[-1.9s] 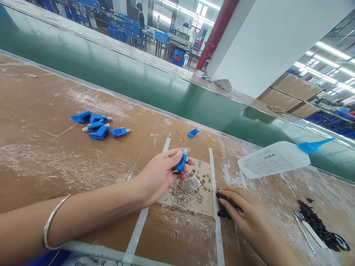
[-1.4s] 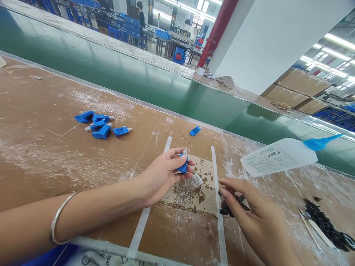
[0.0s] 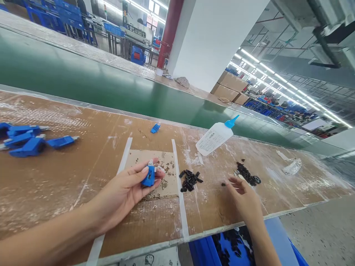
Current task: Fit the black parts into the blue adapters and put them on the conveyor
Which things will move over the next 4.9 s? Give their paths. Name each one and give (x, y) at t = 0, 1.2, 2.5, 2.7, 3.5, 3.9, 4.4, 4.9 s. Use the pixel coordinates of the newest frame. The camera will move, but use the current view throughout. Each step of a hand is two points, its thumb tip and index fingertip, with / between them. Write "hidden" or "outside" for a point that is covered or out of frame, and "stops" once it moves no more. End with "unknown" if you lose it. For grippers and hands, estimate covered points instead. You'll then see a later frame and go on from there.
blue adapter: (149, 175) (150, 198) (150, 202) (151, 204) (149, 205) (149, 205) (149, 205) (149, 200)
cotton swab: hidden (158, 197) (187, 195) (172, 207) (167, 210) (176, 214) (170, 210) (184, 211)
left hand: (149, 169)/(156, 160) (157, 181)/(164, 184) (158, 185)/(166, 188) (157, 186)/(166, 189) (156, 188)/(163, 190) (158, 187)/(164, 189) (158, 188)/(164, 190) (157, 182)/(164, 187)
right hand: (232, 180)/(231, 179) (172, 196)/(164, 198) (196, 193)/(185, 204) (175, 205)/(173, 204) (167, 203)/(167, 217) (175, 202)/(184, 228) (168, 201)/(177, 228) (179, 198)/(189, 227)

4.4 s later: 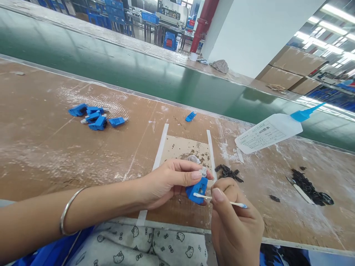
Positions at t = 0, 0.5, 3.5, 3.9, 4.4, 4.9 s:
blue adapter: (197, 189) (196, 184) (164, 149) (166, 153) (172, 161) (170, 161)
small black part: (275, 198) (275, 198) (270, 192) (268, 191) (267, 188) (185, 159)
cotton swab: (220, 200) (237, 206) (251, 172) stops
left hand: (211, 174)/(211, 178) (208, 168)/(209, 175) (165, 147)/(169, 142) (171, 148)/(171, 145) (179, 152)/(178, 153) (174, 152)/(177, 152)
right hand: (213, 190)/(221, 219) (228, 191)/(237, 224) (275, 198)/(266, 191) (268, 195)/(264, 192) (267, 190)/(259, 185) (190, 169)/(185, 153)

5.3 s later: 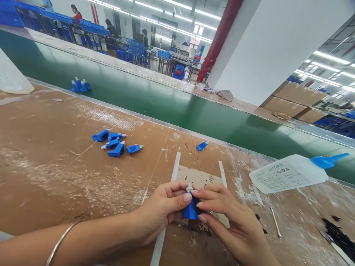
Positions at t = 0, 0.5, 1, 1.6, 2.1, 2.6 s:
blue adapter: (190, 207) (184, 202) (181, 185) (175, 175) (177, 175) (181, 181)
small black part: (197, 205) (189, 195) (182, 186) (175, 176) (177, 176) (181, 182)
left hand: (196, 195)/(195, 192) (195, 190)/(195, 190) (186, 170)/(193, 175) (185, 162)/(185, 167) (180, 185)/(187, 167) (187, 190)/(195, 171)
right hand: (202, 211)/(196, 210) (194, 216)/(187, 205) (238, 193)/(232, 180) (242, 183)/(237, 177) (244, 187)/(239, 182) (297, 203)/(293, 197)

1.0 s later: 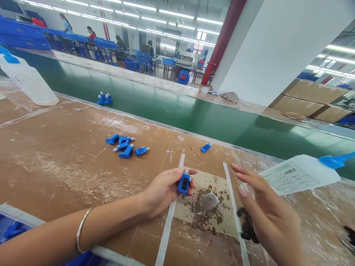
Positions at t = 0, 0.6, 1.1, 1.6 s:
blue adapter: (184, 183) (178, 174) (181, 175) (185, 179)
small black part: (185, 184) (178, 175) (181, 175) (185, 180)
left hand: (188, 169)/(196, 174) (187, 161)/(189, 167) (184, 183)/(190, 168) (190, 188)/(197, 171)
right hand: (239, 191)/(232, 179) (245, 183)/(241, 178) (247, 187)/(242, 182) (304, 204)/(302, 199)

